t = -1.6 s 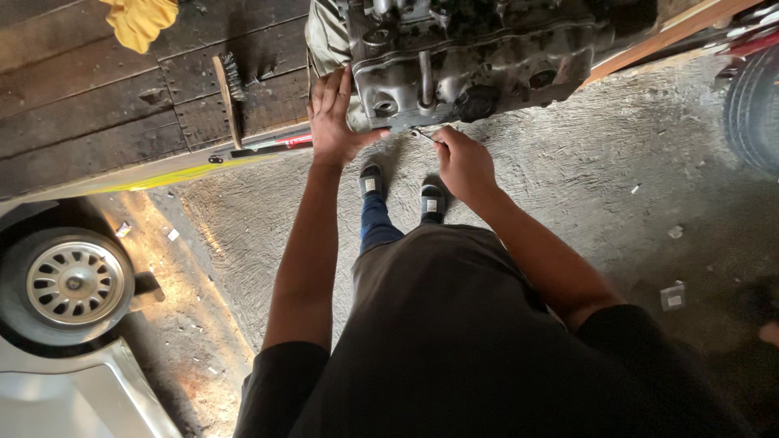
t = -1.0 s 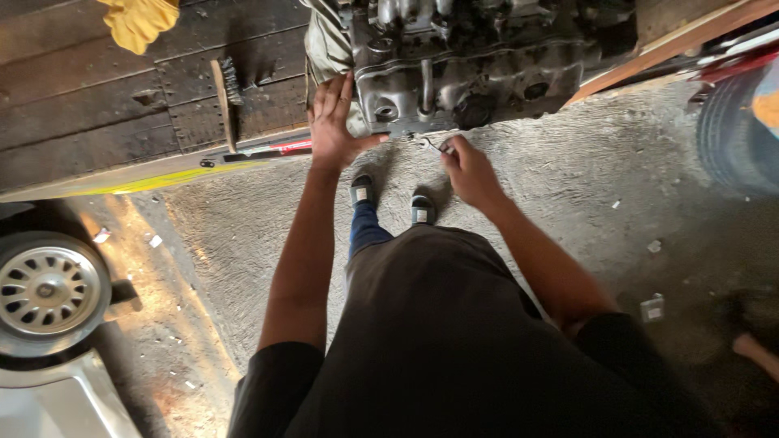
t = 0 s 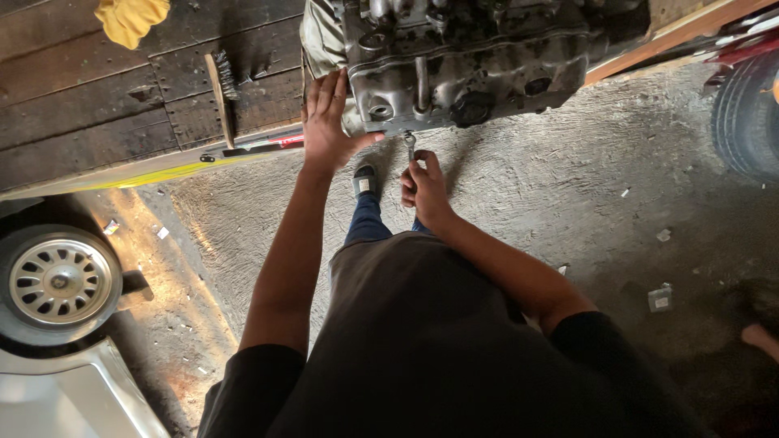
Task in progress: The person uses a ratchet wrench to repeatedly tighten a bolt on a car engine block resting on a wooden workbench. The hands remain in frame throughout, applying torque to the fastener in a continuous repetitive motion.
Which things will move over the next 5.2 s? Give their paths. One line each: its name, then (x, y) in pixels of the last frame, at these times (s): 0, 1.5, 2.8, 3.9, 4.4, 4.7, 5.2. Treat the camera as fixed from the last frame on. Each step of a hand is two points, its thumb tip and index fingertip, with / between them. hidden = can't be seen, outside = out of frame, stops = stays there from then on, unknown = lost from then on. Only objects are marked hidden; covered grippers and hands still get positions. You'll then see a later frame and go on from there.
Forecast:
metal combination wrench: (411, 157) (423, 161) (424, 147) stops
right hand: (411, 164)/(411, 161) (427, 156)/(425, 165) (423, 153)/(428, 152) (430, 154)/(430, 142) stops

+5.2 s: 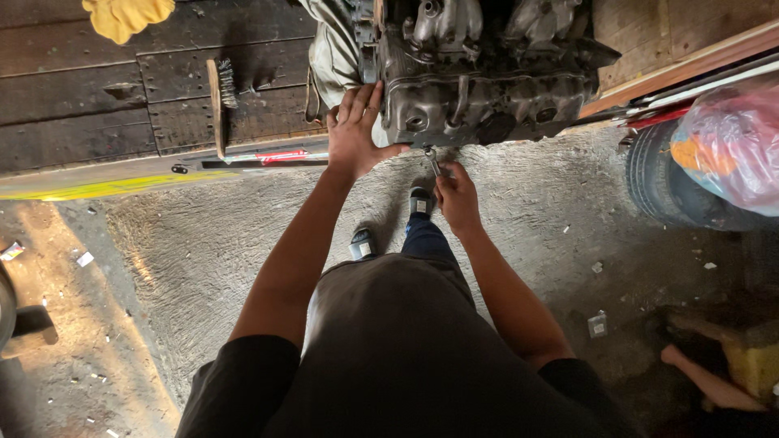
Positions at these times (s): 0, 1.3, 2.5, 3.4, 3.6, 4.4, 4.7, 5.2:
metal combination wrench: (438, 170) (427, 168) (420, 168) (455, 168) (463, 168) (429, 171) (427, 169) (453, 154)
right hand: (437, 178)/(437, 168) (427, 176)/(425, 171) (416, 177)/(416, 169) (470, 158)/(463, 145) (466, 175)/(464, 167) (427, 176)/(428, 171) (426, 176)/(426, 170) (463, 168)/(457, 153)

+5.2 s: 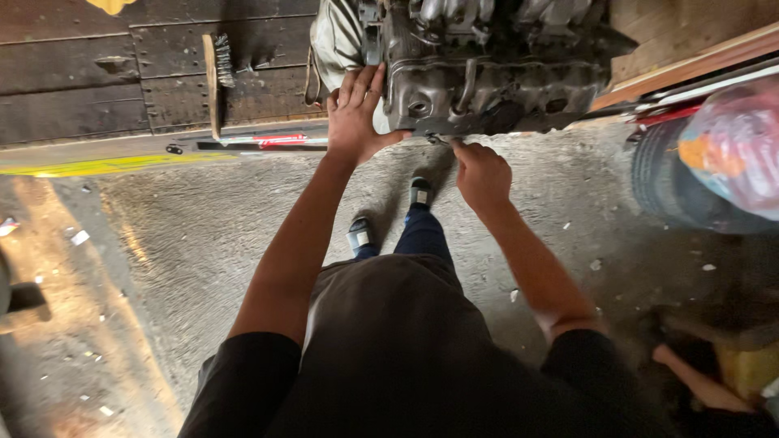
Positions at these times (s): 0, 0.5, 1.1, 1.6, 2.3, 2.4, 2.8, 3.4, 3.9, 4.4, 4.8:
metal combination wrench: (450, 142) (464, 134) (434, 159) (427, 157) (430, 156) (433, 155) (451, 138) (459, 156) (432, 162) stops
right hand: (461, 157)/(455, 141) (481, 149)/(475, 134) (437, 168)/(437, 163) (428, 165)/(425, 156) (430, 160)/(429, 151) (434, 161)/(433, 150) (467, 155)/(453, 137) (462, 162)/(458, 155) (436, 166)/(432, 160) (430, 164)/(430, 156) (432, 159)/(427, 154)

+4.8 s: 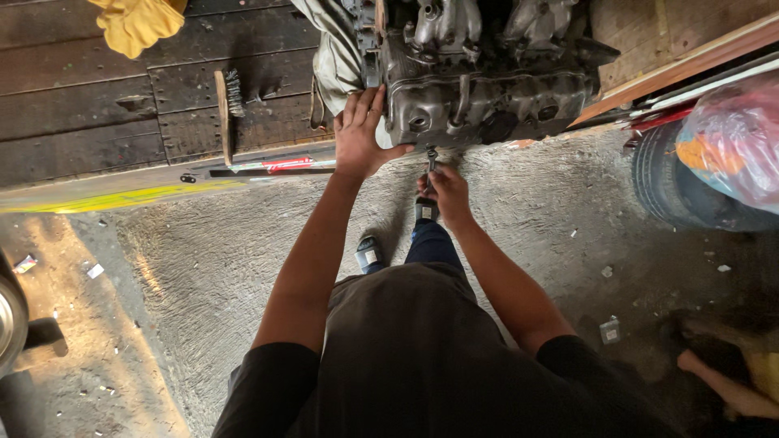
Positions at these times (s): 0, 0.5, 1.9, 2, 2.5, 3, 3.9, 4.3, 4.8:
metal combination wrench: (431, 170) (448, 156) (427, 178) (427, 179) (426, 174) (443, 159) (447, 177) (439, 173) (433, 170)
right hand: (431, 173)/(426, 169) (457, 162)/(457, 159) (429, 180)/(427, 174) (429, 181)/(426, 175) (424, 176)/(422, 170) (452, 168)/(450, 159) (452, 182)/(451, 178) (442, 182)/(440, 176) (435, 179)/(433, 175)

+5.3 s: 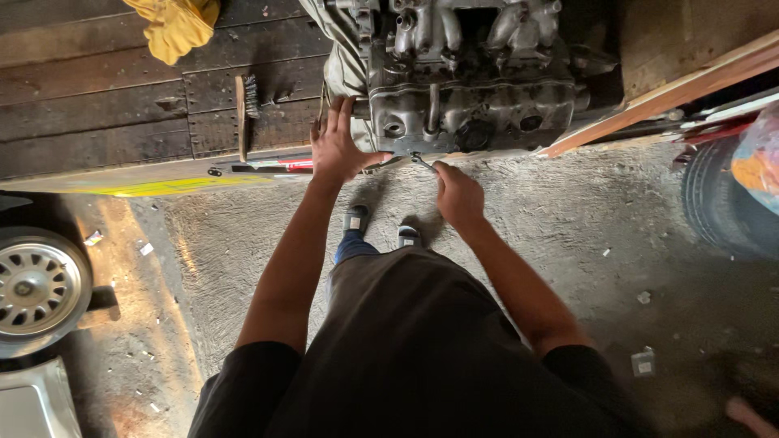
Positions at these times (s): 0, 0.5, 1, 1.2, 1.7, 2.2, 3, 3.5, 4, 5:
metal combination wrench: (428, 167) (436, 180) (444, 192) (434, 186) (426, 182) (427, 174) (434, 184) (420, 184) stops
right hand: (439, 174)/(436, 163) (434, 170)/(434, 165) (448, 196)/(445, 191) (435, 196)/(435, 191) (428, 190)/(427, 183) (432, 181)/(432, 173) (439, 188)/(437, 186) (423, 191)/(423, 185) stops

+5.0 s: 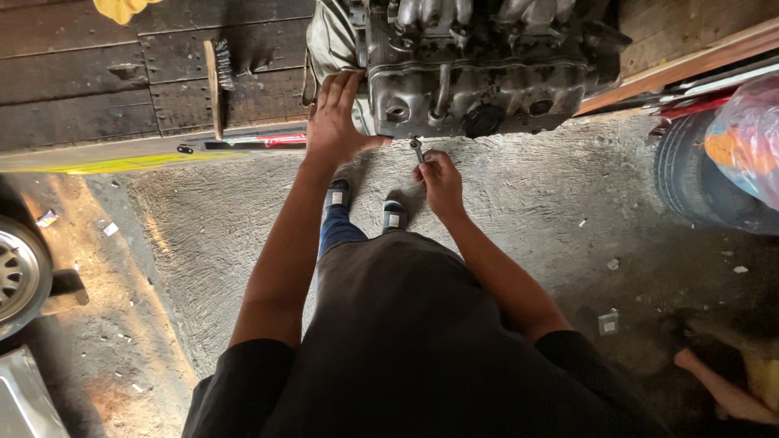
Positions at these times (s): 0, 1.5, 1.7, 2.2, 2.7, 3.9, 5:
metal combination wrench: (420, 158) (420, 169) (416, 167) (417, 160) (432, 144) (410, 173) (411, 170)
right hand: (422, 165)/(422, 160) (421, 173)/(419, 169) (419, 170)/(416, 166) (417, 165)/(417, 161) (446, 150)/(443, 147) (411, 176)/(408, 169) (415, 173)/(410, 168)

